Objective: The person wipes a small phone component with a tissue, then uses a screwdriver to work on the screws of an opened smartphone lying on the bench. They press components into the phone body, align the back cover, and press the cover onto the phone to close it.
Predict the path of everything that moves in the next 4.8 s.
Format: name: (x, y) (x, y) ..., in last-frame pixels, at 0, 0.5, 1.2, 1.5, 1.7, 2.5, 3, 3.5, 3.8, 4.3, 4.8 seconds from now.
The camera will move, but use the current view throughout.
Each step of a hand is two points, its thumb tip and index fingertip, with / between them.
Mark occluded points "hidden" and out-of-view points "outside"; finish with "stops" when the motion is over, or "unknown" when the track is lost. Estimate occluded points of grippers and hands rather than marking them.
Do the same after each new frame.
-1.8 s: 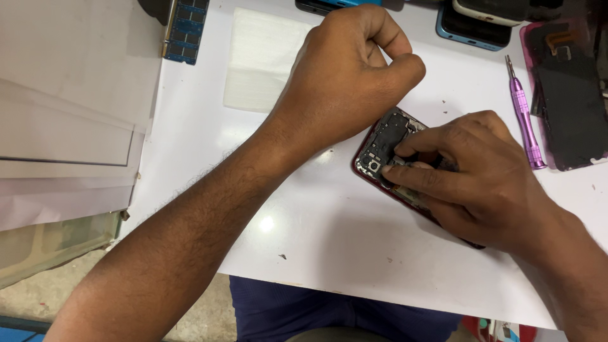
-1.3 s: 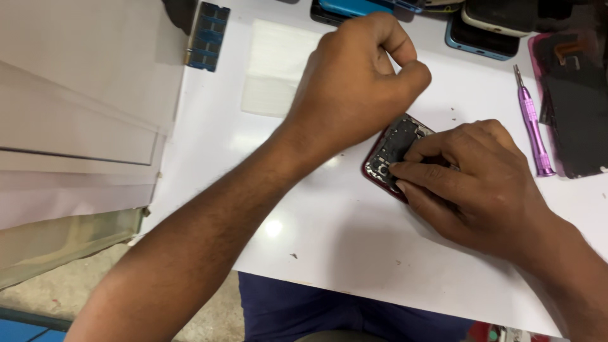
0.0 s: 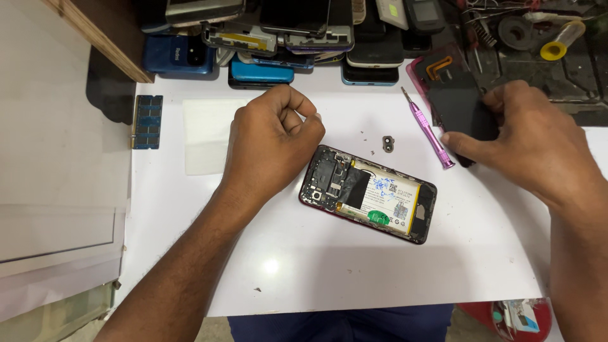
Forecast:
maroon phone back cover with black lining: (458, 103) (416, 120) (370, 137) (323, 116) (284, 114) (309, 120) stops
left hand: (313, 121)/(310, 120) (336, 107)/(335, 108) (313, 86)/(326, 101) (302, 74)/(292, 45) (257, 54)/(264, 54) (304, 79)/(305, 66) (304, 81)/(305, 68) (302, 79)/(306, 73) (304, 78)/(308, 64) (301, 79)/(306, 62) (302, 77)/(306, 59)
right hand: (452, 145)/(503, 108) (420, 181)/(469, 120) (413, 159)/(420, 129) (411, 120)/(385, 129) (346, 186)/(340, 174) (339, 201)/(333, 183) (329, 199)/(327, 184) (343, 200)/(327, 184) (337, 197)/(326, 185) (340, 191)/(335, 178) (338, 198)/(329, 184)

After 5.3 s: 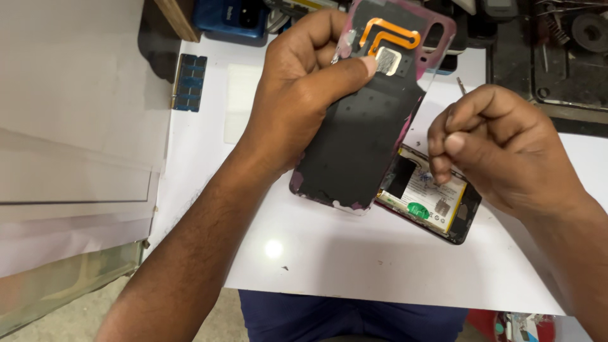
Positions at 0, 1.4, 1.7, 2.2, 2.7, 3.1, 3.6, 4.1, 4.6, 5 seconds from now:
maroon phone back cover with black lining: (369, 107) (367, 129) (367, 130) (353, 110) (358, 108) (389, 137) (411, 157) (413, 162) (419, 161) (424, 163)
left hand: (366, 63)/(371, 49) (368, 89)/(370, 81) (368, 92)/(370, 83) (347, 68)/(353, 50) (356, 70)/(360, 52) (386, 109)/(390, 78) (407, 140)/(406, 111) (416, 147)/(422, 115) (418, 152)/(422, 121) (420, 157)/(424, 123)
right hand: (452, 140)/(452, 135) (465, 125)/(459, 124) (465, 134)/(455, 125) (435, 146)/(429, 133) (407, 179)/(400, 170) (477, 115)/(474, 109) (456, 119)/(463, 113) (463, 132)/(465, 121) (467, 136)/(464, 128) (468, 139)/(464, 129)

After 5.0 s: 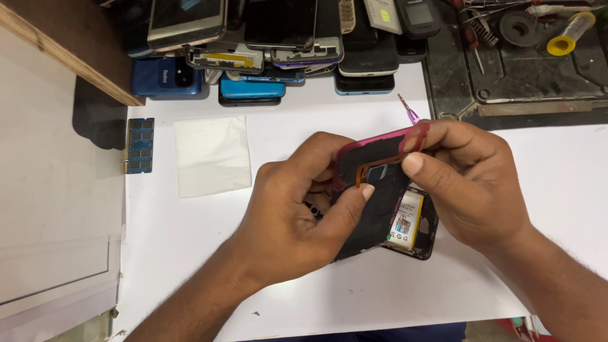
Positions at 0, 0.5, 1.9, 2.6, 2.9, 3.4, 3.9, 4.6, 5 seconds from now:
maroon phone back cover with black lining: (375, 193) (371, 196) (360, 185) (368, 190) (371, 193) (373, 197) (361, 194) (271, 129) (244, 147)
left hand: (364, 193)/(364, 159) (363, 187)/(360, 155) (350, 172)/(345, 145) (359, 183)/(354, 151) (363, 191)/(360, 160) (363, 196)/(362, 167) (356, 178)/(359, 145) (242, 103)/(251, 68) (234, 61)/(290, 89)
right hand: (415, 160)/(410, 151) (407, 157)/(404, 150) (458, 121)/(457, 113) (415, 158)/(420, 152) (414, 162)/(427, 138) (414, 166)/(413, 149) (415, 146)/(405, 141) (410, 133)/(400, 128) (393, 156)/(386, 148)

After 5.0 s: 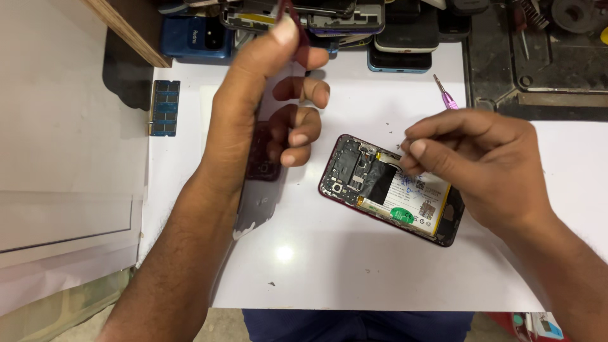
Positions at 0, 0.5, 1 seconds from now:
maroon phone back cover with black lining: (269, 119) (288, 121) (300, 123)
left hand: (270, 21)/(321, 62) (274, 34)/(340, 64) (254, 34)/(360, 79)
right hand: (420, 144)/(413, 134) (397, 179)/(393, 169) (402, 166)/(395, 165)

